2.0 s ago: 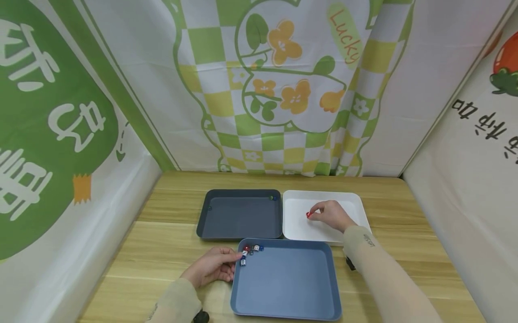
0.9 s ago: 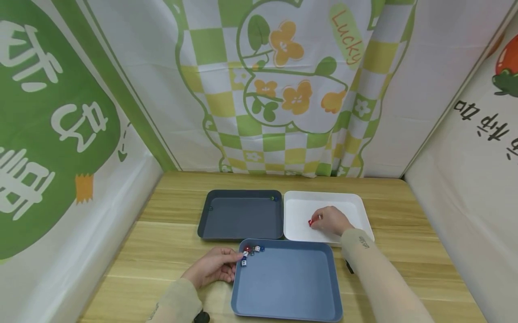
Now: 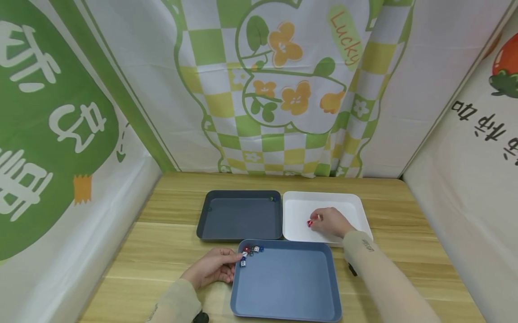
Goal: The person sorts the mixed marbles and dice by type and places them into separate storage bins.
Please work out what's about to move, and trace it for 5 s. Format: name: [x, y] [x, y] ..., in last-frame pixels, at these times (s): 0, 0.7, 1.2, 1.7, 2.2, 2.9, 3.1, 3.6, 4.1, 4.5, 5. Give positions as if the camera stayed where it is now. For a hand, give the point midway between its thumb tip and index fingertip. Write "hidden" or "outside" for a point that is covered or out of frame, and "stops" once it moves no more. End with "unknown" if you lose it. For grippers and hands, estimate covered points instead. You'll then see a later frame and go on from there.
right hand: [303, 222] [304, 222] [287, 225] [264, 236] [252, 245] [241, 260] [240, 262] [238, 264] stops

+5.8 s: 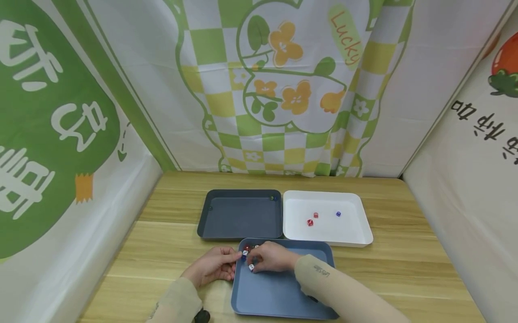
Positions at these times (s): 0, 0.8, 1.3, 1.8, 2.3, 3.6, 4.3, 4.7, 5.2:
white die: [251, 266] [265, 253] [275, 237] [292, 224] [309, 216] [326, 220] stops
right hand: [244, 265] [257, 251] [268, 237] [283, 224] [300, 216] [316, 220] [317, 222] [316, 221] [315, 215]

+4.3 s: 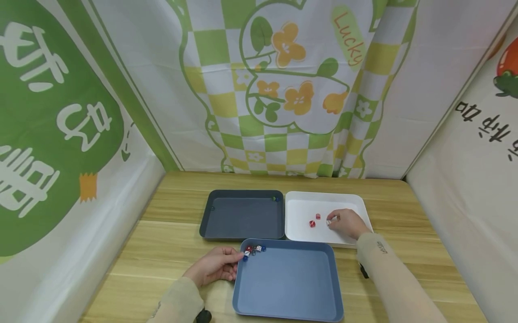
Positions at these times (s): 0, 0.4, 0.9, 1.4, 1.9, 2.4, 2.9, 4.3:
left hand: [235, 256] [235, 256] [236, 256] [236, 257] [236, 256] [233, 247] [240, 243] [256, 245]
right hand: [319, 223] [318, 222] [317, 216] [320, 222] [323, 234] [327, 249] [326, 259] [326, 265]

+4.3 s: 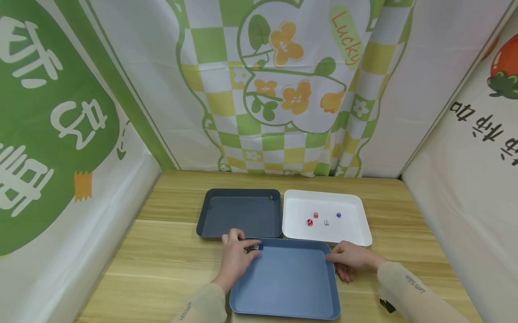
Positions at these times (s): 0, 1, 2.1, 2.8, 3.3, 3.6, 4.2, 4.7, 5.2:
blue marble: [261, 247] [262, 248] [264, 248] [250, 223] [243, 211] [240, 207] stops
left hand: [253, 244] [255, 246] [257, 246] [244, 222] [237, 211] [235, 207] stops

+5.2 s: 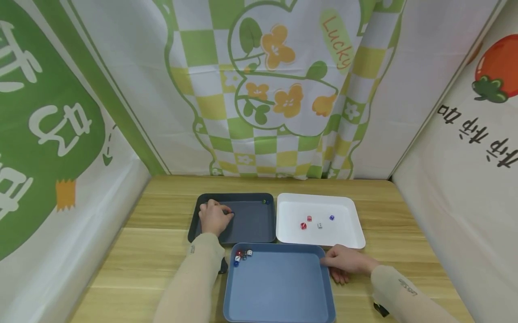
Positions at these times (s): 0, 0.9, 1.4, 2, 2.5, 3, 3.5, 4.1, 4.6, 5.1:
blue marble: [232, 213] hidden hidden hidden [204, 206] stops
left hand: [227, 211] [221, 211] [219, 215] [231, 233] [241, 247] [242, 253] [241, 255] stops

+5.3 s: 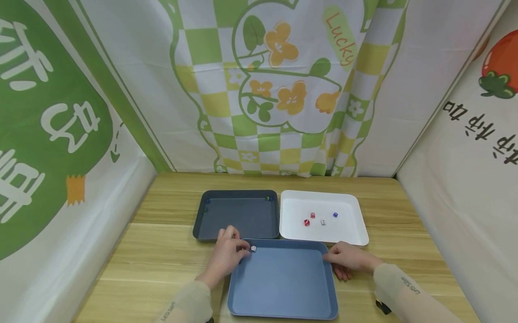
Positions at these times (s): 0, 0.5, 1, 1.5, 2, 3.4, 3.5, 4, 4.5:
dark glass marble: [248, 249] [243, 226] [238, 214] [237, 207] [238, 203] [238, 208] stops
left hand: [243, 248] [237, 225] [232, 213] [231, 206] [232, 202] [232, 206] stops

